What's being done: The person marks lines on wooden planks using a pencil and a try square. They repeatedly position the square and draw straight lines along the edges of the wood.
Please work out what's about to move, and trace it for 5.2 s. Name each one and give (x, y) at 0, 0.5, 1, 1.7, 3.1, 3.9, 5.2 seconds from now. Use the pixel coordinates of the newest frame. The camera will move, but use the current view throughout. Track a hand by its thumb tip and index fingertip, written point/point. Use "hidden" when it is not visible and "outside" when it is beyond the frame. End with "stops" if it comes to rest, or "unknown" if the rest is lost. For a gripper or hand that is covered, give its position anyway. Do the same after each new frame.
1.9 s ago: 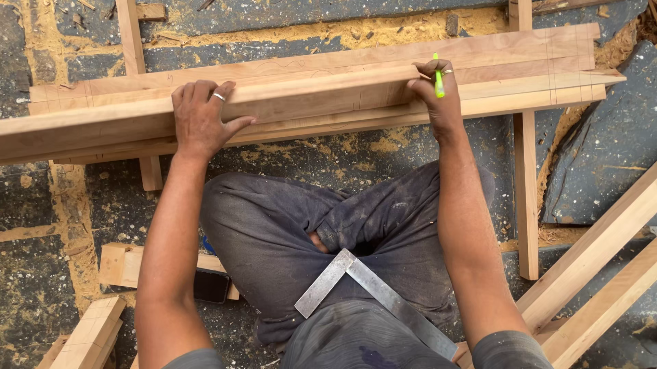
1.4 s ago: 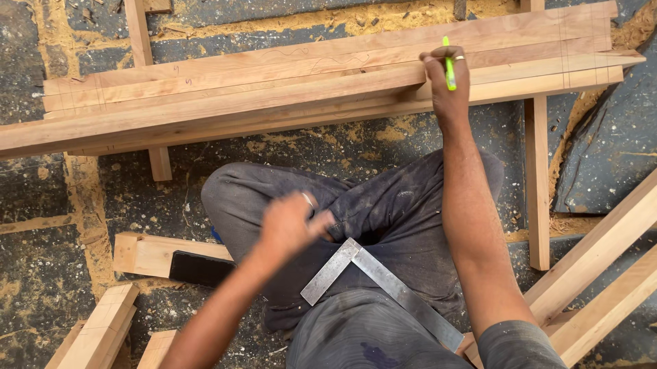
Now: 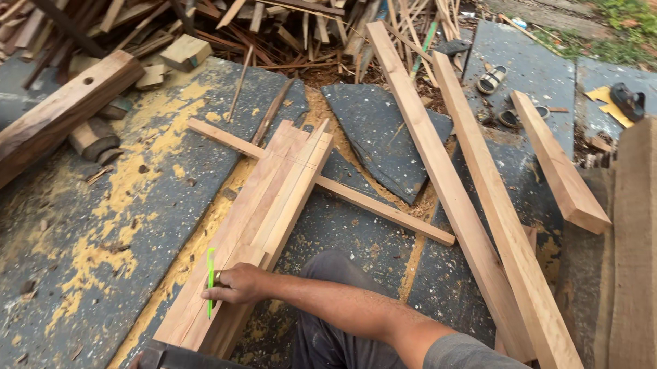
metal try square: outside outside (218, 360) (233, 351) (231, 351) (240, 325) (242, 322)
neon green pen: (210, 283) (210, 287) (235, 268) (222, 285) (247, 295) (231, 270) (225, 288)
long wooden plank: (210, 323) outside outside outside outside stops
right hand: (207, 297)/(210, 295) (204, 304)/(214, 306) (225, 282)/(233, 282) (214, 303)/(224, 297) (234, 315)/(242, 308) (222, 278)/(233, 274) (217, 280)/(225, 277)

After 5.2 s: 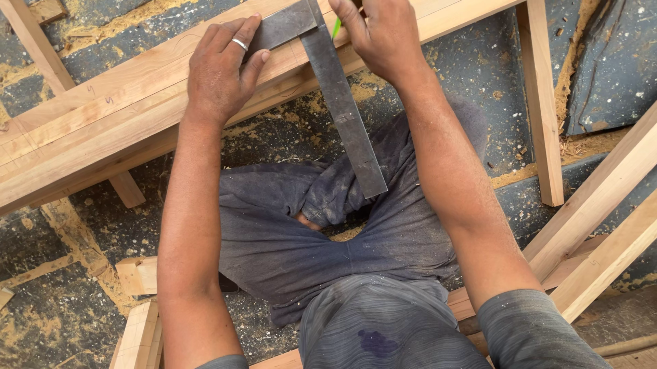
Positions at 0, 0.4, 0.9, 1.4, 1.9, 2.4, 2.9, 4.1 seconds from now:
metal try square: (334, 84) (335, 86) (333, 87) (342, 168) (344, 147) (328, 151) (327, 146) (368, 158)
neon green pen: (338, 25) (369, 35) (424, 43) outside (157, 79) (137, 73) (150, 68) (100, 100)
long wooden plank: (154, 121) (154, 121) (154, 121) (110, 101) (29, 155) (39, 133) (77, 111) (196, 63)
left hand: (268, 53)/(256, 17) (270, 54)/(258, 21) (292, 61)/(255, 44) (279, 168)/(257, 152) (333, 175)/(310, 148) (328, 177)/(304, 151) (329, 175)/(307, 149) (344, 168)/(324, 150)
right hand: (339, 3)/(344, 8) (345, 34)/(353, 27) (403, 24)/(407, 26) outside (168, 120)/(142, 78) (147, 113)/(126, 65) (177, 119)/(135, 56) (94, 114)/(95, 113)

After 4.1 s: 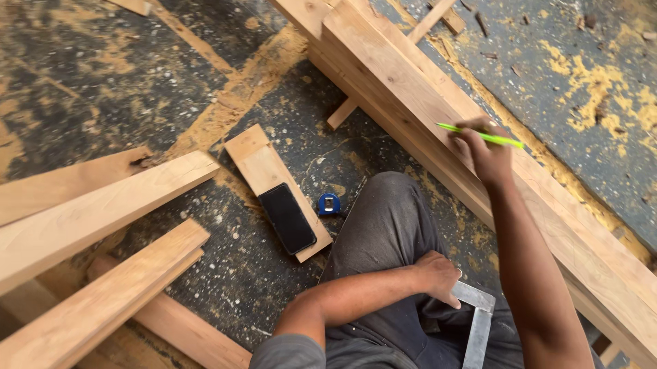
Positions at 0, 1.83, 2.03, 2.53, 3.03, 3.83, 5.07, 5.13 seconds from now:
metal try square: (479, 326) hidden (461, 296) (515, 184) (482, 156) (467, 152) stops
neon green pen: (480, 135) (504, 168) (538, 188) (601, 245) (533, 200) stops
long wooden plank: (493, 174) (500, 169) (532, 204) (567, 220) (554, 236) (555, 226) (558, 232) (558, 232)
left hand: (456, 310)/(449, 281) (437, 284)/(443, 262) (430, 283)/(432, 262) (447, 196)/(447, 208) (481, 205)/(475, 214) (474, 185)/(478, 197) stops
right hand: (465, 132)/(459, 129) (472, 182)/(496, 164) (515, 198)/(531, 183) (579, 228)/(590, 228) (517, 194)/(523, 192) (524, 196)/(527, 194) stops

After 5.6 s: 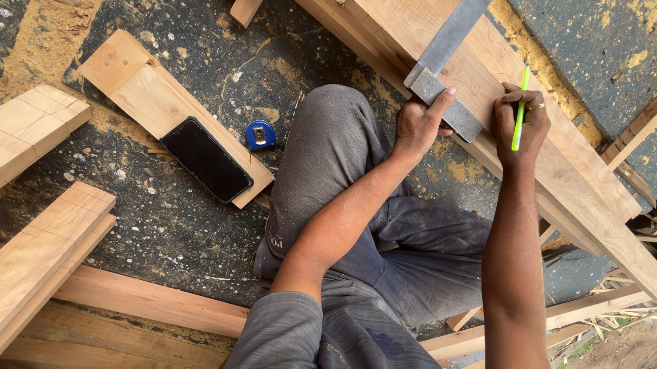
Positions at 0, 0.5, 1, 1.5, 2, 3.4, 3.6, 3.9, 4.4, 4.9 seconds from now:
metal try square: (442, 46) (442, 46) (448, 39) (454, 32) (456, 30) (444, 39) (444, 38) (445, 39) (453, 27) (458, 22)
neon green pen: (520, 108) (520, 109) (506, 57) (482, 36) (481, 36) (533, 33) (534, 35) (520, 31) (478, 25) (478, 24)
right hand: (506, 104)/(510, 101) (505, 103)/(509, 101) (472, 57)/(467, 50) (447, 46)/(449, 45) (449, 46)/(449, 46) (519, 30)/(509, 28) (519, 30)/(509, 28) (494, 30)/(484, 33) (445, 39)/(446, 39) (445, 35)/(447, 37)

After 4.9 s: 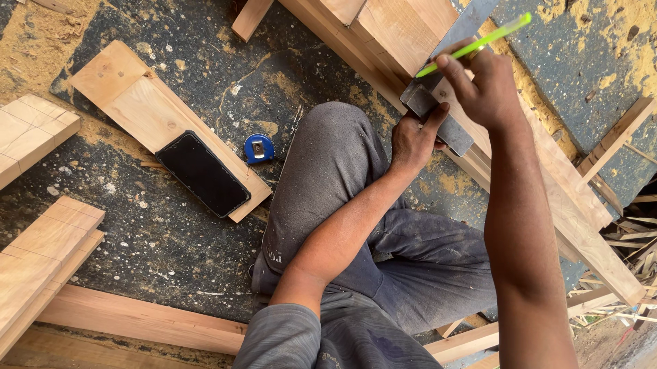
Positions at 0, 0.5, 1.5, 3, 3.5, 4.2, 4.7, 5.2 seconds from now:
metal try square: (452, 41) (440, 58) (423, 35) (437, 11) (440, 9) (420, 16) (413, 18) (416, 13)
neon green pen: (474, 45) (500, 8) (522, 62) (448, 10) (435, 47) (508, 35) (506, 34) (456, 14)
left hand: (445, 106)/(441, 113) (443, 107)/(442, 122) (424, 84)/(423, 101) (423, 81)/(419, 88) (421, 85)/(421, 95) (415, 71)/(412, 84) stops
right hand: (443, 54)/(444, 55) (472, 16)/(471, 17) (507, 54)/(494, 54) (420, 25)/(421, 25) (414, 47)/(420, 43) (494, 27)/(484, 29) (492, 28)/(482, 29) (426, 22)/(421, 27)

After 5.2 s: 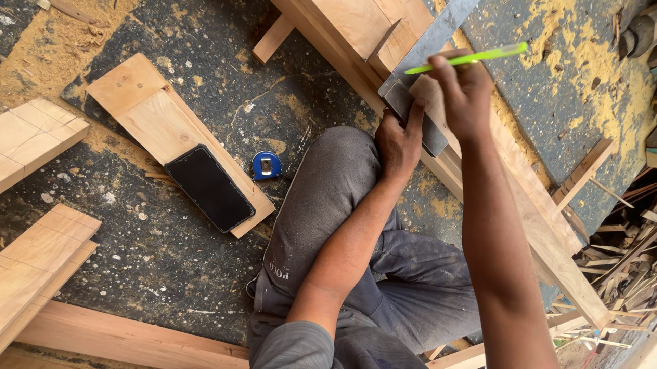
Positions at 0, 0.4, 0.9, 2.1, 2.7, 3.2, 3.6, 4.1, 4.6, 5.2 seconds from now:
metal try square: (423, 51) (427, 48) (426, 52) (474, 211) (406, 328) stops
neon green pen: (466, 58) (455, 50) (465, 43) (603, 251) (556, 250) (531, 210) (525, 227) (532, 244) stops
long wooden plank: (513, 195) (513, 195) (513, 195) (513, 195) (534, 223) (449, 162) (455, 191) (522, 226) (516, 220) (517, 222)
left hand: (423, 104)/(413, 113) (423, 106)/(411, 114) (423, 107)/(413, 117) (444, 226)/(428, 220) (418, 234)/(399, 213) outside (396, 48)/(368, 52) (479, 21)/(456, 48) (426, 263)/(407, 249) (371, 311)/(377, 280)
right hand: (439, 63)/(432, 66) (427, 55)/(425, 58) (432, 52)/(431, 55) (612, 268)/(608, 259) (563, 238)/(564, 233) (529, 201)/(534, 199) (532, 214)/(527, 212) (524, 234)/(525, 237) (525, 230)/(526, 230) (534, 230)/(530, 230)

